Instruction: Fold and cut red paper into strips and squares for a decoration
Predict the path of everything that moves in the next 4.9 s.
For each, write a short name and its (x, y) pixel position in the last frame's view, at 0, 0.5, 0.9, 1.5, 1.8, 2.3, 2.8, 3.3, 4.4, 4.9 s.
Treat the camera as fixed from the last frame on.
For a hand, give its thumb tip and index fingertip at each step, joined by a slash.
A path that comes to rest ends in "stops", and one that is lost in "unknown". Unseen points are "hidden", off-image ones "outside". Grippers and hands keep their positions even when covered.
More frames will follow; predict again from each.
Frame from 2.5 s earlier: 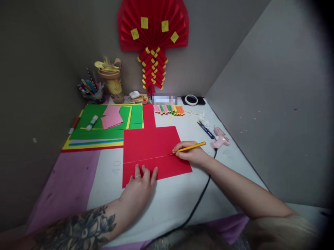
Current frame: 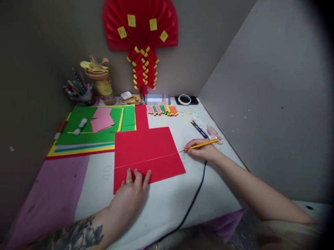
yellow utility knife: (201, 144) (188, 155) (193, 157) stops
large red paper sheet: (145, 145) (145, 145) (145, 146) (151, 116) (159, 115) (151, 131) (103, 110) (139, 126) (149, 132) (150, 146)
red paper strip: (153, 170) (153, 170) (152, 171) (151, 152) (150, 148) (150, 176) (150, 162) (149, 173) stops
left hand: (134, 185)/(149, 173) (135, 184)/(149, 172) (136, 185)/(142, 182) (122, 148)/(112, 133) (117, 149)/(107, 133) (119, 145)/(120, 134) (82, 137)/(78, 132) (107, 145)/(105, 136) (121, 157)/(114, 140) (114, 161)/(118, 159)
right hand: (190, 150)/(187, 149) (190, 147)/(184, 146) (179, 158)/(181, 156) (180, 141)/(175, 139) (181, 139)/(179, 138) (185, 145)/(181, 143) (174, 146)/(172, 143) (179, 150)/(178, 135) (178, 150)/(179, 135) (188, 144)/(183, 142)

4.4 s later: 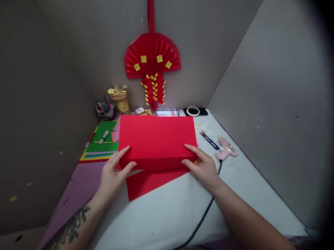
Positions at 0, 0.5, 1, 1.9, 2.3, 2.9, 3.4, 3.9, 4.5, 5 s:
large red paper sheet: (158, 142) (158, 154) (169, 136) (155, 139) (157, 130) (156, 128) (159, 117) (163, 106) (160, 115) (159, 122)
left hand: (134, 162)/(129, 148) (128, 165)/(131, 162) (158, 149)/(162, 147) (128, 124)/(127, 127) (126, 125)/(129, 128) (122, 124)/(125, 124) (131, 127)/(133, 126) unknown
right hand: (184, 159)/(184, 145) (193, 153)/(188, 152) (173, 144)/(166, 143) (190, 120)/(190, 126) (190, 122)/(191, 127) (190, 120)/(185, 125) (187, 125)/(193, 111) (193, 120)/(195, 114) (188, 131)/(183, 124) (188, 131)/(184, 124)

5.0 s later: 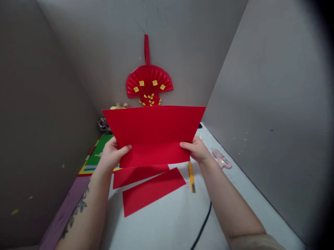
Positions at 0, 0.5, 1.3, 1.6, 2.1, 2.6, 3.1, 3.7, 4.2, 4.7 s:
large red paper sheet: (155, 136) (155, 173) (153, 173) (142, 151) (151, 166) (153, 155) (143, 144) (153, 153) (153, 150) (157, 141)
left hand: (132, 145)/(128, 139) (125, 153)/(123, 155) (142, 166)/(146, 160) (137, 160)/(139, 156) (150, 166)/(150, 165) (134, 157)/(137, 157) (107, 144)/(111, 142) (123, 151)/(129, 148) (116, 145)/(118, 143) unknown
right hand: (180, 144)/(177, 138) (184, 148)/(184, 150) (174, 176)/(161, 171) (179, 164)/(167, 157) (162, 162)/(155, 163) (174, 151)/(170, 155) (197, 135)/(195, 136) (177, 145)/(176, 149) (191, 140)/(186, 129) (191, 135)/(188, 137)

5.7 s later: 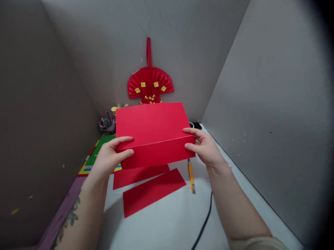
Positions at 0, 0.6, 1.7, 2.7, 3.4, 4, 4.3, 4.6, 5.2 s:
large red paper sheet: (154, 135) (157, 140) (156, 146) (161, 149) (162, 151) (159, 154) (159, 152) stops
left hand: (134, 149)/(131, 139) (126, 145)/(127, 142) (124, 146)/(126, 144) (126, 138)/(128, 139) (129, 146)/(128, 142) (126, 143)/(126, 144) stops
right hand: (185, 144)/(184, 131) (189, 137)/(188, 137) (193, 136)/(190, 138) (193, 135)/(190, 129) (193, 134)/(193, 134) (192, 134)/(191, 135) stops

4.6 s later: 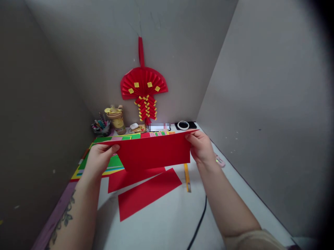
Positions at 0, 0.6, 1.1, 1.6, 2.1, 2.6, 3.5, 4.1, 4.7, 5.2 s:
yellow utility knife: (187, 176) (187, 176) (187, 176) (187, 176) (187, 176) (187, 176) (187, 176) (187, 174) (182, 159) (189, 164)
large red paper sheet: (154, 151) (154, 151) (155, 153) (153, 151) (154, 151) (154, 154) (146, 157) (139, 162) (143, 168) (142, 169)
right hand: (185, 135)/(185, 135) (184, 135)/(184, 135) (183, 136)/(183, 136) (182, 137)/(181, 137) (181, 138)/(182, 137) (182, 138)/(182, 138) (175, 158)/(171, 147) (182, 168)/(186, 165) (189, 163)/(184, 159) (198, 154)/(198, 150)

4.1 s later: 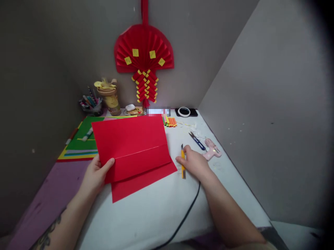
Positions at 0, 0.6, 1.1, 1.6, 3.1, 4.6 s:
yellow utility knife: (183, 162) (179, 147) (186, 152) stops
large red paper sheet: (133, 147) (137, 154) (136, 154) (139, 155) (149, 153) (150, 154)
left hand: (115, 158)/(112, 150) (120, 164)/(118, 154) (118, 163)/(116, 154) (118, 164)/(116, 152) (139, 165)/(133, 151) (141, 171)/(143, 158)
right hand: (178, 156)/(183, 153) (186, 151)/(181, 147) (195, 142)/(196, 139) (170, 150)/(167, 147) (166, 162)/(168, 148) (177, 166)/(164, 165)

